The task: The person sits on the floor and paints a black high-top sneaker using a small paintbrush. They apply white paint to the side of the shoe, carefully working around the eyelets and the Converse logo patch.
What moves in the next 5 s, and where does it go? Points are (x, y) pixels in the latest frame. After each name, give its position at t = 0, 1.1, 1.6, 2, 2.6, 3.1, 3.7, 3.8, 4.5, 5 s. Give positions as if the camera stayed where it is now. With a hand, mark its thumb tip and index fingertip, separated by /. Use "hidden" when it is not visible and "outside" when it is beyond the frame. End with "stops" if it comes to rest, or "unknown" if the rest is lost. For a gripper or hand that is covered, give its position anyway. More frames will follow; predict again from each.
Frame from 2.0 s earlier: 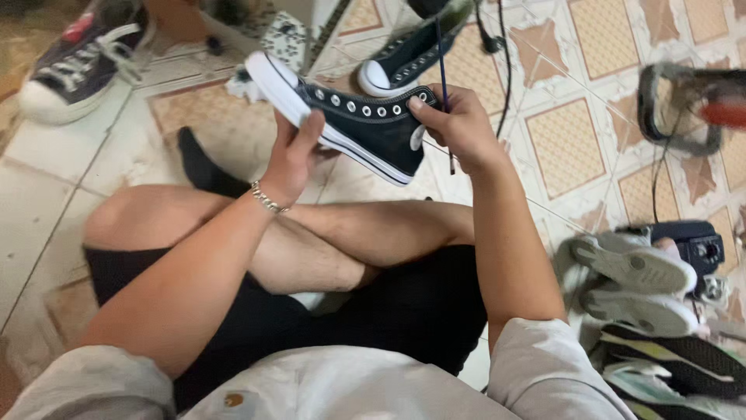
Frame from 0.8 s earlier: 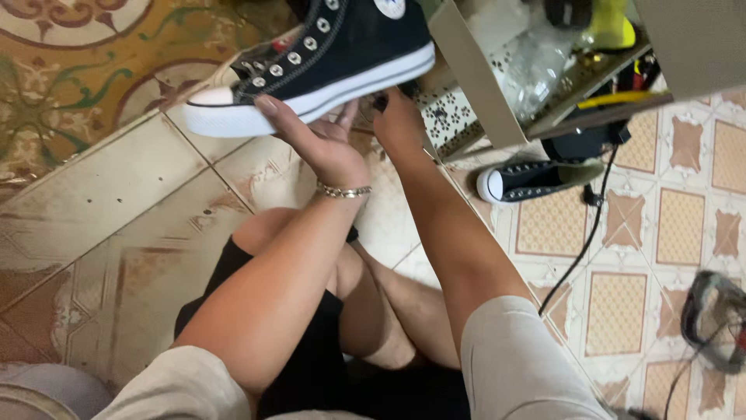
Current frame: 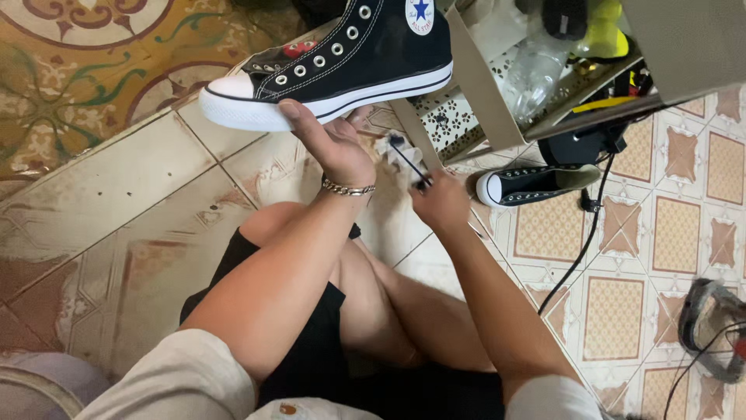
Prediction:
black high-top sneaker: (344, 64) (451, 185) (535, 243) (484, 247) (475, 227) (456, 229) (457, 231) (454, 231) (452, 232) (441, 231)
blue-handled paintbrush: (429, 181) hidden (586, 273) (534, 257) (585, 298) (539, 270) (529, 263) (532, 263) (536, 264) (552, 282)
left hand: (287, 103)/(292, 80) (425, 233)/(407, 168) (496, 247)/(508, 229) (477, 287)/(492, 259) (475, 198)/(471, 215) (462, 192)/(447, 209) (466, 192)/(444, 208) (463, 192)/(439, 206) (470, 197)/(469, 201) (461, 200)/(437, 207)
right hand: (413, 191)/(427, 183) (518, 273)/(529, 228) (565, 260)/(568, 259) (510, 247)/(511, 235) (600, 290)/(557, 268) (511, 254)/(517, 260) (502, 249)/(508, 254) (504, 249)/(509, 254) (508, 249)/(514, 255) (537, 267)/(546, 278)

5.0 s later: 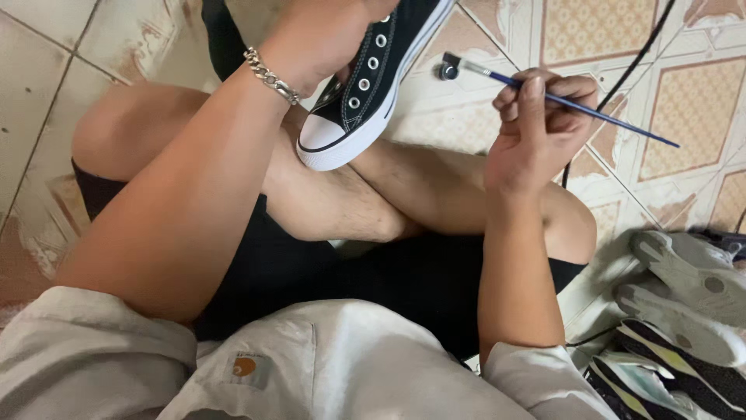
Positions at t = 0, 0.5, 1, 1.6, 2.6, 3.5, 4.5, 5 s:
blue-handled paintbrush: (559, 100) (526, 126) (529, 126) (532, 122) (531, 128) (527, 141) (592, 103) (550, 77)
left hand: outside/(357, 24) (389, 3)/(352, 27) (388, 4)/(353, 29) (391, 7)/(357, 31) (387, 11)/(359, 32) (387, 8)/(361, 29) (387, 16)/(364, 34) (389, 23)/(366, 39)
right hand: (535, 81)/(552, 96) (473, 100)/(496, 112) (477, 100)/(500, 113) (484, 90)/(503, 104) (478, 94)/(501, 105) (461, 107)/(487, 120) (552, 61)/(560, 77) (498, 74)/(505, 70)

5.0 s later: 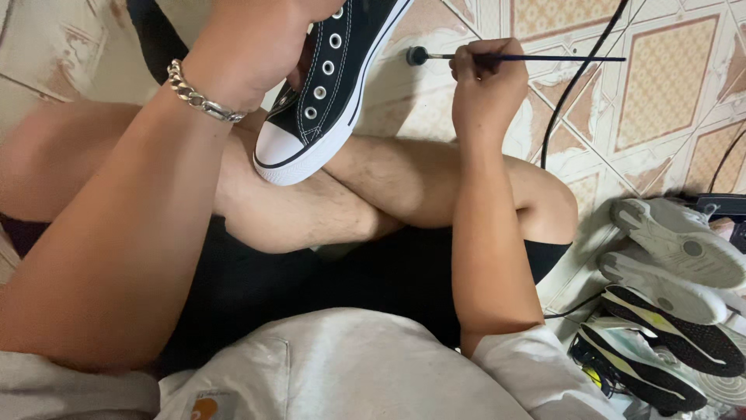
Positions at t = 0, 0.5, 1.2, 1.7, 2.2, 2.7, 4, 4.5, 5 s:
black high-top sneaker: (333, 72) (333, 71) (334, 67) (335, 69) (334, 68) (331, 67) (343, 59) (356, 64) (357, 66)
blue-handled paintbrush: (521, 57) (521, 56) (497, 49) (494, 48) (491, 50) (517, 52) (558, 72) (547, 91) (532, 96)
left hand: (340, 11)/(315, 32) (344, 3)/(314, 28) outside/(316, 24) outside/(319, 25) outside/(320, 27) outside/(309, 25) outside/(329, 22) outside/(337, 19) outside/(339, 21)
right hand: (467, 57)/(473, 52) (467, 49)/(473, 49) (448, 55)/(448, 51) (446, 53)/(447, 52) (444, 54)/(442, 56) (465, 46)/(472, 46) (513, 33)/(517, 44) (511, 67)/(527, 79) (477, 72)/(497, 82)

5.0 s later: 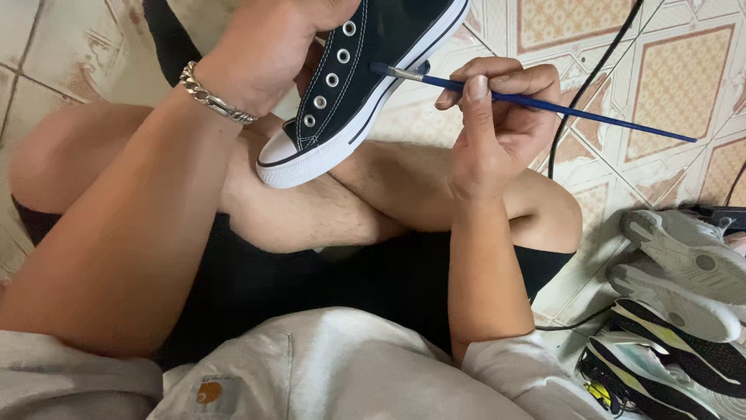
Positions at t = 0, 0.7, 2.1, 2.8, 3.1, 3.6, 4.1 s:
blue-handled paintbrush: (534, 103) (532, 104) (545, 104) (538, 102) (540, 101) (541, 104) (551, 107)
right hand: (480, 78)/(499, 89) (473, 79)/(495, 89) (492, 76)/(512, 89) (485, 81)/(508, 92) (490, 78)/(511, 92) (480, 83)/(502, 95) (497, 81)/(522, 93)

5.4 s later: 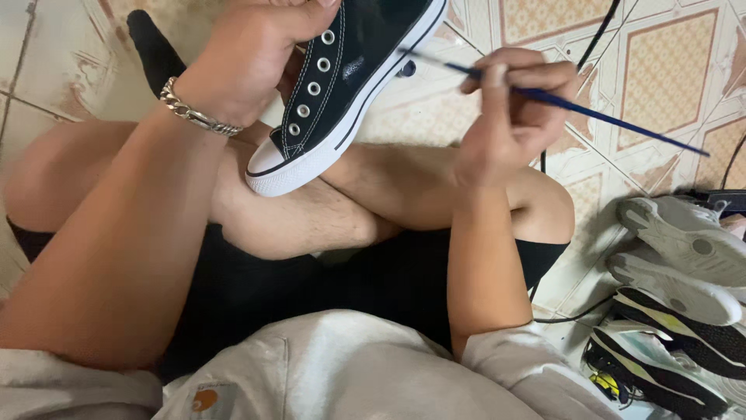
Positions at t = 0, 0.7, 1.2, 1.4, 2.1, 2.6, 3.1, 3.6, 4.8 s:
blue-handled paintbrush: (551, 100) (497, 48) (524, 56) (582, 80) (538, 99) (535, 99) (537, 99) (538, 102) (540, 108)
left hand: outside/(336, 34) outside/(331, 42) outside/(336, 50) outside/(321, 49) outside/(343, 41) outside/(340, 37) outside/(343, 35) outside/(345, 39) outside/(345, 44)
right hand: (498, 64)/(519, 85) (446, 51)/(453, 50) (469, 48)/(477, 50) (542, 46)/(549, 63) (481, 74)/(504, 84) (482, 76)/(503, 88) (479, 76)/(501, 87) (486, 81)/(508, 90) (479, 81)/(501, 94)

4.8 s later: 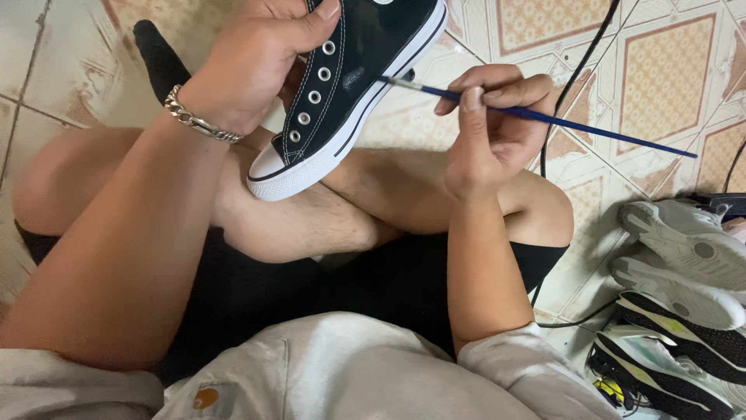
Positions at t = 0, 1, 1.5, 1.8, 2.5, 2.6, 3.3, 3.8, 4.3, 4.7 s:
blue-handled paintbrush: (534, 115) (537, 119) (535, 121) (539, 119) (518, 63) (504, 58) (512, 58) (558, 100) (527, 102) (527, 102)
left hand: (339, 5)/(344, 55) (342, 8)/(342, 68) (341, 9)/(337, 60) (341, 8)/(345, 64) outside/(323, 56) outside/(327, 59) outside/(313, 60) (342, 6)/(305, 65) (343, 4)/(312, 62) (343, 3)/(318, 62)
right hand: (474, 90)/(496, 102) (469, 89)/(491, 101) (463, 92)/(491, 103) (472, 87)/(497, 99) (468, 55)/(474, 58) (453, 55)/(460, 56) (459, 55)/(467, 59) (530, 75)/(547, 88) (468, 74)/(489, 86) (474, 71)/(490, 87)

